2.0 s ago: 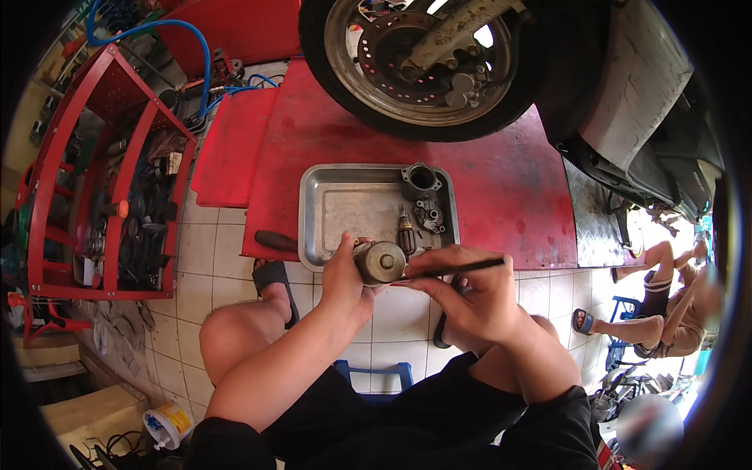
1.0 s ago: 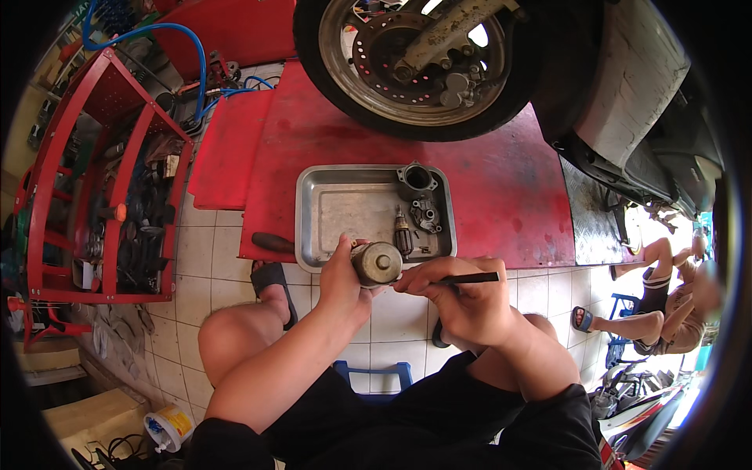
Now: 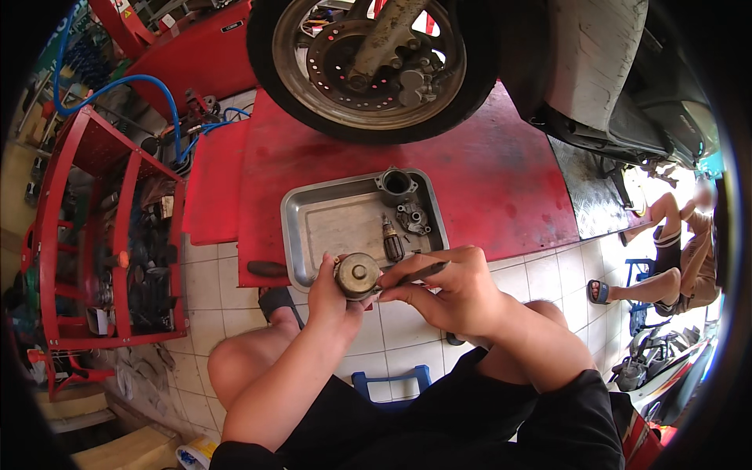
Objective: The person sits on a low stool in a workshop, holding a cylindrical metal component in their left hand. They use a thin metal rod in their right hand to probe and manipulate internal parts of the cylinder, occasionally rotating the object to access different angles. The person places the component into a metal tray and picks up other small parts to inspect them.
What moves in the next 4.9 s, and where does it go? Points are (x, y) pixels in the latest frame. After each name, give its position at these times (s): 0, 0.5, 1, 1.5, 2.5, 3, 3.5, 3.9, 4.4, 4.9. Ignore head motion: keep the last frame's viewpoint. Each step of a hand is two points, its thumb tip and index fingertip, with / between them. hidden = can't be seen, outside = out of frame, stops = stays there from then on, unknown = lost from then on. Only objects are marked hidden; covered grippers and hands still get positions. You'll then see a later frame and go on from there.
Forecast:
cylindrical metal starter motor: (357, 276) (361, 274) (361, 272) (362, 275) (366, 276) (366, 277) (355, 271) (318, 245) (381, 235) (349, 219)
thin dark metal rod: (411, 277) (423, 272) (437, 270) (425, 264) (415, 280) (422, 262) (416, 248) (397, 205) (409, 188) (378, 203)
left hand: (328, 254)/(351, 254) (329, 254)/(349, 253) (328, 251)/(350, 250) (329, 253)/(349, 253) (332, 255)/(350, 256) (332, 256)/(355, 255) (323, 250)/(346, 249) (294, 233)/(320, 226) (350, 240)/(353, 224) (361, 235)/(346, 211)
right hand: (398, 291)/(393, 283) (400, 287)/(395, 279) (407, 285)/(396, 277) (399, 285)/(393, 277) (397, 294)/(393, 288) (394, 286)/(396, 278) (392, 267)/(396, 260) (384, 235)/(398, 214) (378, 233)/(412, 219) (367, 237)/(393, 219)

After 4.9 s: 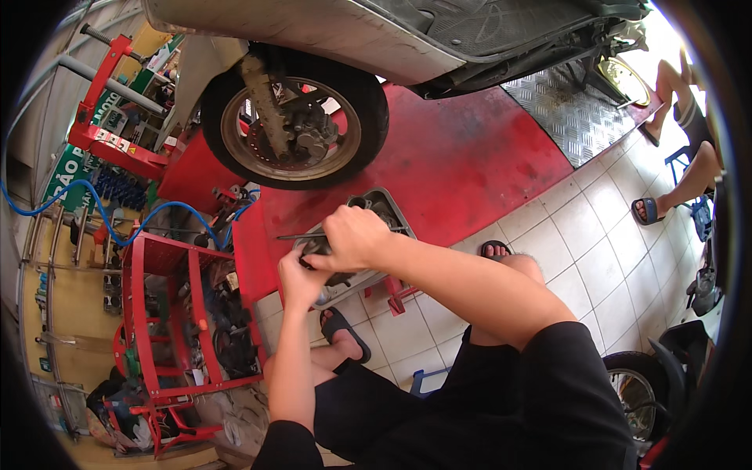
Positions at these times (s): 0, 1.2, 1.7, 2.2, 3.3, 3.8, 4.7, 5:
cylindrical metal starter motor: (315, 251) (320, 258) (303, 262) (283, 267) (269, 271) (332, 270) (330, 271) (326, 274)
thin dark metal rod: (322, 235) (360, 230) (364, 233) (346, 260) (351, 239) (372, 278) (356, 289) (350, 299)
left hand: (335, 258)/(322, 245) (326, 248)/(305, 247) unknown
right hand: (319, 261)/(343, 241) (355, 245)/(359, 238) (355, 246)/(362, 238) (349, 268)/(352, 259) (355, 246)/(357, 238) (352, 286)/(341, 279) (348, 293)/(338, 287) (341, 293)/(332, 283)

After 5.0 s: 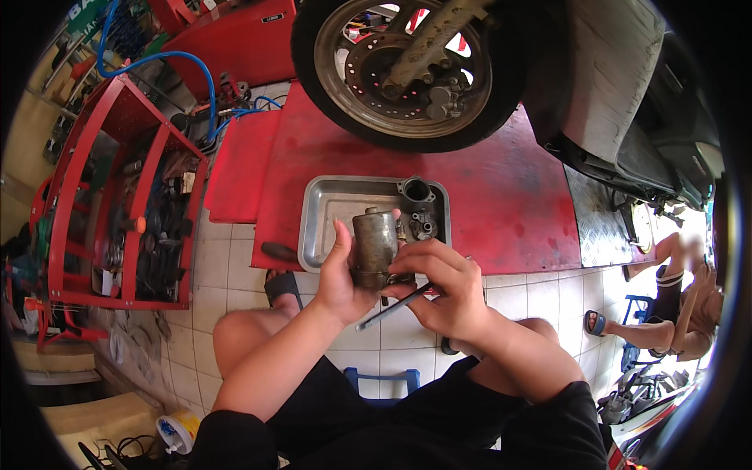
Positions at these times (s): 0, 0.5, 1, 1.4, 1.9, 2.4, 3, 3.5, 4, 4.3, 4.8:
cylindrical metal starter motor: (375, 249) (365, 246) (363, 245) (372, 250) (372, 251) (373, 248) (371, 250) (373, 250) (373, 247) (368, 249) (351, 248)
thin dark metal rod: (411, 297) (402, 302) (399, 304) (416, 305) (444, 274) (502, 225) (496, 246) (500, 254) (495, 241) (483, 238) (483, 235)
left hand: (330, 217)/(396, 213) (316, 216)/(388, 213) (328, 223)/(390, 216) (334, 218)/(390, 215) (337, 225)/(388, 215) (393, 287)/(390, 219) (394, 291)/(390, 222) (396, 292)/(391, 223) (390, 274)/(390, 222) (358, 243)/(383, 223) (336, 233)/(360, 225)
right hand: (397, 284)/(401, 270) (385, 295)/(391, 276) (385, 299)/(392, 278) (388, 292)/(400, 273) (410, 282)/(417, 251) (502, 227)/(488, 220) (493, 253)/(480, 245) (484, 263)/(475, 252) (469, 253)/(464, 217) (453, 244)/(450, 224) (438, 255)/(424, 251)

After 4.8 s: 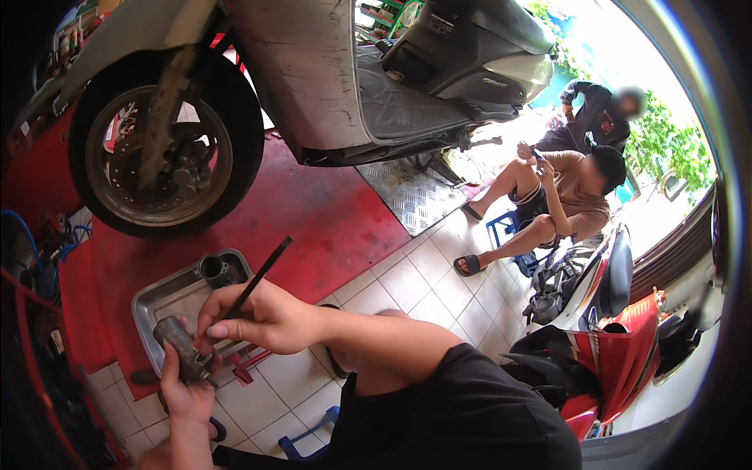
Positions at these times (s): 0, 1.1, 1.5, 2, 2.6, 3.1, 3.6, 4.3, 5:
cylindrical metal starter motor: (182, 349) (118, 343) (87, 349) (88, 346) (134, 328) (184, 328) (185, 334) (190, 340) (188, 345)
thin dark metal rod: (247, 294) (217, 336) (192, 348) (185, 348) (220, 303) (229, 309) (231, 324) (239, 354) (234, 359)
left hand: (161, 343)/(180, 324) (90, 335)/(109, 310) (62, 342)/(76, 315) (65, 341)/(77, 315) (109, 318)/(129, 299) (164, 322)/(187, 298) (170, 330)/(190, 301) (171, 338)/(196, 309) (174, 343)/(193, 310)
right hand: (215, 334)/(207, 334) (229, 337)/(220, 332) (193, 353)/(189, 349) (185, 362)/(182, 354) (216, 313)/(209, 308) (226, 320)/(219, 312) (227, 339)/(212, 331) (244, 340)/(217, 343) (232, 370)/(219, 350)

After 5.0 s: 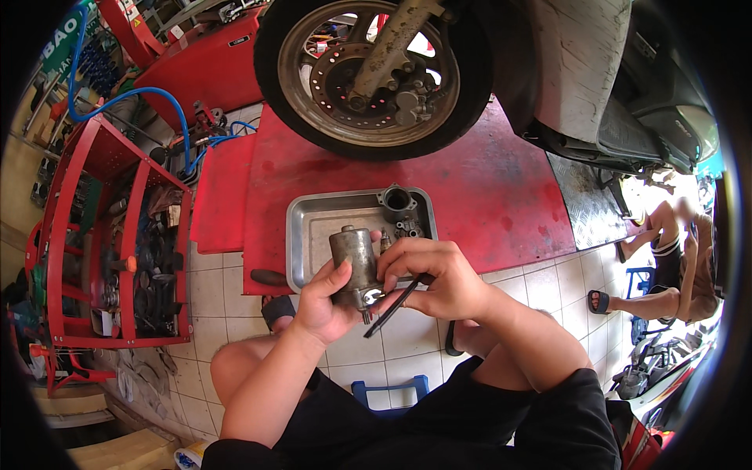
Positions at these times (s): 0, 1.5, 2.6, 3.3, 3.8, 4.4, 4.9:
thin dark metal rod: (402, 298) (413, 305) (471, 224) (471, 226) (473, 234) (472, 236) (466, 237)
left hand: (344, 260)/(371, 234) (344, 256)/(371, 232) (331, 248)/(357, 234) (329, 249)/(354, 234) (330, 249)/(354, 235) (335, 249)/(356, 236) (341, 251)/(359, 238)
right hand: (393, 308)/(392, 284) (386, 306)/(389, 279) (460, 226)/(431, 231) (460, 223)/(434, 236) (447, 242)/(422, 250) (448, 247)/(429, 249) (424, 256)/(413, 240)

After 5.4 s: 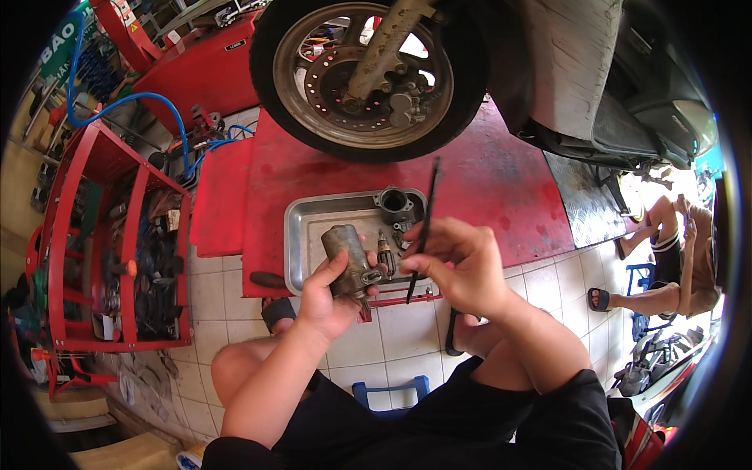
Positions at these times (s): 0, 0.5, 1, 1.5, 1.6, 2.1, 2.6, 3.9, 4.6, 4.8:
cylindrical metal starter motor: (348, 261) (347, 261) (347, 263) (350, 265) (349, 266) (340, 266) (335, 263) (303, 241) (300, 232) (304, 230)
thin dark metal rod: (423, 233) (464, 221) (460, 229) (455, 227) (454, 220) (444, 222) (405, 230) (426, 292) (405, 301) (409, 302)
left hand: (339, 249)/(360, 238) (336, 250)/(357, 240) (339, 251)/(357, 241) (343, 254)/(362, 244) (342, 253)/(360, 244) (329, 253)/(348, 244) (325, 250)/(346, 240) (321, 241)/(298, 234) (316, 230)/(305, 228) (317, 225)/(302, 220)
right hand: (422, 255)/(412, 229) (443, 234)/(447, 222) (432, 237)/(433, 200) (420, 257)/(412, 257) (422, 251)/(415, 246) (407, 250)/(410, 251) (391, 245)/(398, 235) (463, 305)/(456, 306) (449, 318)/(440, 310) (443, 318)/(435, 309)

